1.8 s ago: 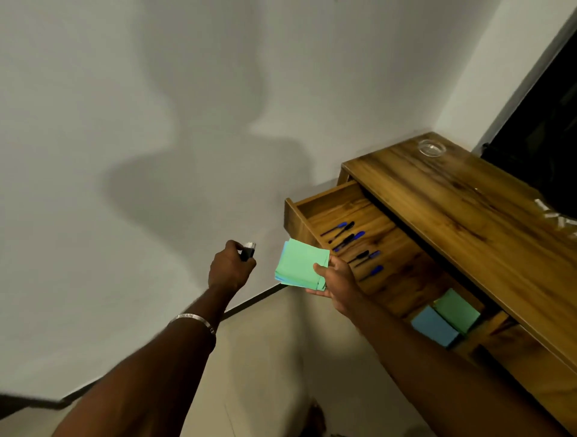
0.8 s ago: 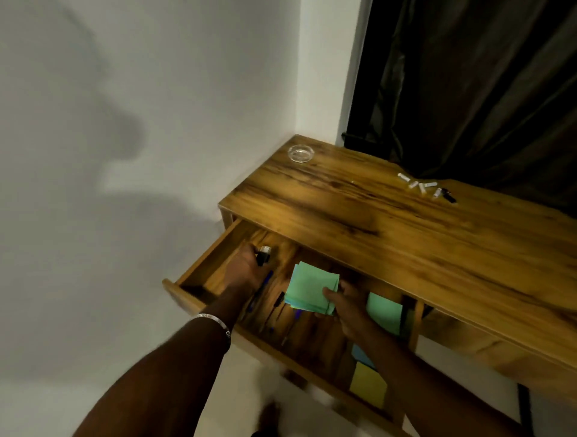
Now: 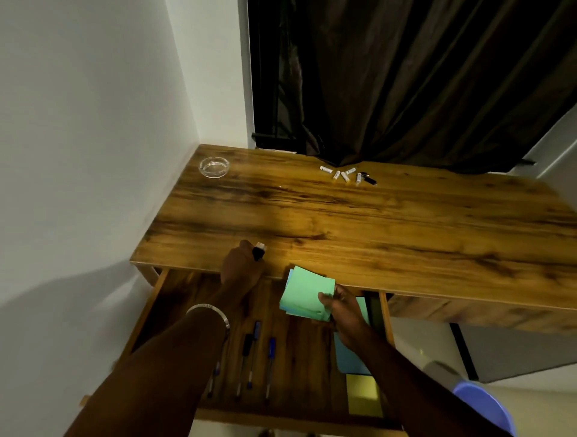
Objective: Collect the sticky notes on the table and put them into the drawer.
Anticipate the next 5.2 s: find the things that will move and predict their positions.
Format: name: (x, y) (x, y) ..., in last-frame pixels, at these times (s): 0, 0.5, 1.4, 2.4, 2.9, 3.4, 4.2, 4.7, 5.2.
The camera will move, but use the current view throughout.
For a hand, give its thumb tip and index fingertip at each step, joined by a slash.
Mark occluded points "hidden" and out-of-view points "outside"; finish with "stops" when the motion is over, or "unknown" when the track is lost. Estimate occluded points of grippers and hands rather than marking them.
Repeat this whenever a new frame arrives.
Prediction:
green sticky note pad: (307, 293) (315, 294) (315, 302) (329, 334) (320, 381) stops
blue sticky note pad: (298, 313) (299, 296) (305, 322) (284, 322) (286, 329) (292, 329) (324, 332) (315, 339) (311, 341)
green sticky note pad: hidden hidden hidden (304, 325) (306, 332) (311, 333) (278, 322) (276, 314) (279, 315)
left hand: (264, 254)/(250, 250) (269, 258)/(263, 246) (293, 286)/(282, 293) (277, 312)/(274, 311) (274, 318)/(271, 315) (280, 320)/(279, 316) (273, 311)/(267, 309) (269, 304)/(267, 303) (271, 306)/(270, 304)
right hand: (319, 295)/(318, 284) (326, 297)/(326, 287) (327, 304)/(325, 295) (346, 334)/(347, 329) (337, 370)/(340, 363) (336, 358)/(339, 359) (338, 328)/(341, 330) (337, 331)/(335, 322) (316, 340)/(315, 332)

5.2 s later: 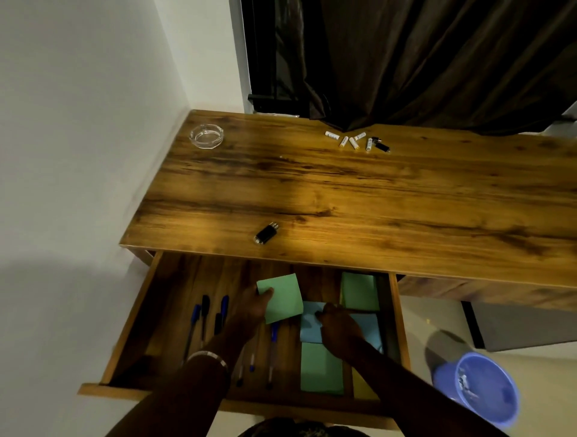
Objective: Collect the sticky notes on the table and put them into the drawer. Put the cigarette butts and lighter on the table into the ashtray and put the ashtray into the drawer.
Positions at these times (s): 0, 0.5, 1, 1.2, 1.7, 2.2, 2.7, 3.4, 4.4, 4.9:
green sticky note pad: (280, 298) (295, 296) (297, 292) (300, 292) (305, 286) (311, 282) (312, 282) (314, 282) (301, 289) (301, 289)
left hand: (272, 289)/(271, 287) (286, 286)/(283, 282) (288, 284)/(285, 275) (289, 286)/(287, 277) (289, 291)/(290, 276) (296, 291)/(295, 270) (301, 296)/(302, 274) (303, 298)/(303, 277) (283, 296)/(277, 280) (264, 286)/(253, 272)
right hand: (320, 323)/(320, 314) (321, 296)/(318, 296) (315, 290)/(317, 290) (317, 300)/(320, 294) (324, 299)/(323, 287) (314, 298)/(317, 292) (314, 306)/(323, 287) (315, 307)/(324, 286) (307, 304)/(315, 279) (290, 287)/(297, 261)

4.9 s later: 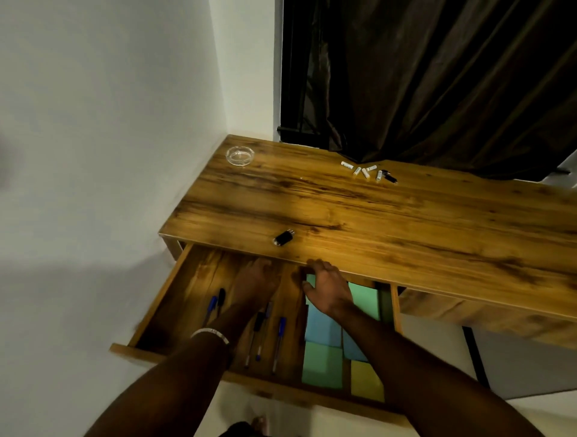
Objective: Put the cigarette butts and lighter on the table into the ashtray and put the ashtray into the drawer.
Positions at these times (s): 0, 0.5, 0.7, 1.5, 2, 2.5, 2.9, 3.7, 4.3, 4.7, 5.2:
bunch of black lighters: (284, 238) (284, 238) (283, 239) (286, 245) (283, 252) (293, 274) (292, 284) (298, 273) (312, 262) (356, 271) (404, 279)
left hand: (280, 277)/(271, 265) (254, 249)/(247, 235) (248, 247)/(242, 229) (237, 247)/(232, 228) (245, 251)/(241, 233) (257, 262)/(257, 245) (260, 272)/(261, 254) (277, 270)/(274, 265) (298, 257)/(297, 250) (338, 261)/(334, 256) (382, 261)/(376, 255)
right hand: (303, 280)/(310, 260) (279, 253)/(295, 235) (268, 245)/(286, 231) (270, 244)/(283, 237) (267, 255)/(284, 239) (277, 277)/(294, 253) (279, 289)/(291, 266) (288, 283)/(299, 251) (303, 271)/(316, 241) (354, 281)/(362, 247) (413, 291)/(414, 258)

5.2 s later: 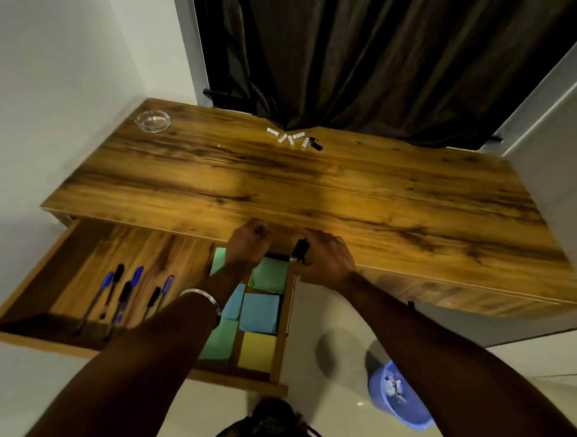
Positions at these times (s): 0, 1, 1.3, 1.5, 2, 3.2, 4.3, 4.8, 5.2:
bunch of black lighters: (299, 250) (328, 198) (316, 180) (304, 173) (293, 162) (295, 161) (294, 156) (292, 160) (293, 161)
slim black lighter: (316, 146) (316, 146) (316, 146) (316, 146) (316, 146) (317, 144) (293, 155) (293, 162) (295, 164)
small black cap: (312, 140) (312, 140) (312, 140) (312, 140) (312, 140) (312, 140) (312, 140) (306, 144) (300, 147)
left hand: (268, 232)/(266, 226) (310, 192)/(304, 191) (306, 173)/(310, 178) (302, 166)/(300, 171) (293, 155)/(291, 159) (296, 156)/(290, 154) (295, 147)/(299, 146) (295, 152)/(295, 152) (298, 150)/(292, 154)
right hand: (294, 262)/(301, 228) (327, 211)/(326, 179) (311, 192)/(312, 166) (303, 178)/(305, 156) (314, 144)/(321, 132) (317, 149)/(319, 139) (296, 152)/(295, 155) unknown

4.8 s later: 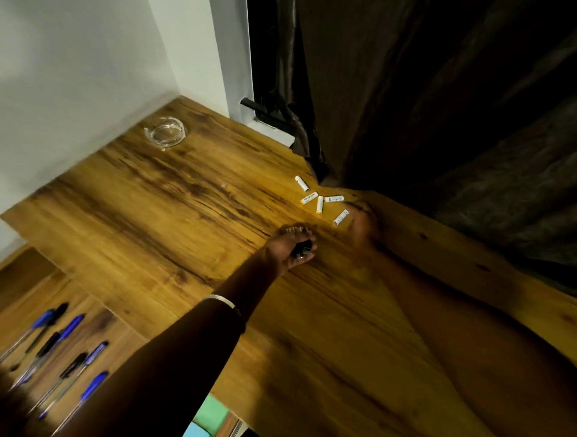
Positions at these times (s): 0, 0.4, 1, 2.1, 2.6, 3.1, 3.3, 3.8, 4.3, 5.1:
bunch of black lighters: (301, 246) (304, 246) (298, 254) (193, 324) (119, 368) (102, 310) (89, 279) (100, 221) (135, 169) (159, 120)
small black cap: (339, 218) (327, 224) (307, 234) hidden hidden hidden hidden hidden hidden hidden
left hand: (310, 236)/(311, 235) (314, 236)/(309, 232) (302, 235)/(311, 238) (190, 308)/(201, 313) (114, 351)/(124, 366) (99, 293)/(122, 302) (82, 263)/(110, 270) (90, 213)/(108, 219) (123, 165)/(134, 165) (154, 118)/(153, 120)

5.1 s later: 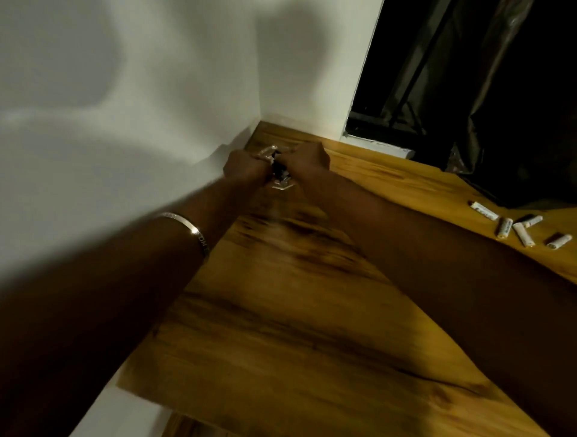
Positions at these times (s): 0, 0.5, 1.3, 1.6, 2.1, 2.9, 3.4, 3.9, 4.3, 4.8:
bunch of black lighters: (277, 166) (276, 166) (292, 195) (305, 224) (311, 227) (320, 232) stops
clear glass ashtray: (279, 169) (279, 169) (291, 195) (303, 225) stops
white cigarette butt: (560, 241) (560, 241) (560, 241) (560, 241) (560, 241) (555, 242) (513, 255) (470, 255) (467, 254) (466, 248)
white cigarette butt: (524, 234) (524, 234) (524, 234) (524, 234) (524, 234) (524, 234) (527, 236) (530, 239) (529, 234) (459, 250)
left hand: (283, 166)/(270, 168) (278, 169)/(264, 164) (287, 192)/(280, 196) (298, 226)/(289, 228) (371, 252)/(362, 249) (499, 255)/(500, 256) (501, 243)/(518, 256) (485, 241)/(490, 250) (487, 239)/(486, 246) (480, 234)/(484, 241)
right hand: (277, 153)/(286, 154) (270, 156)/(279, 158) (304, 200)/(289, 194) (312, 230)/(298, 218) (403, 252)/(398, 244) (542, 246)/(551, 222) (501, 273)/(513, 230) (524, 247)/(519, 242) (531, 238)/(542, 237) (507, 231)/(503, 223)

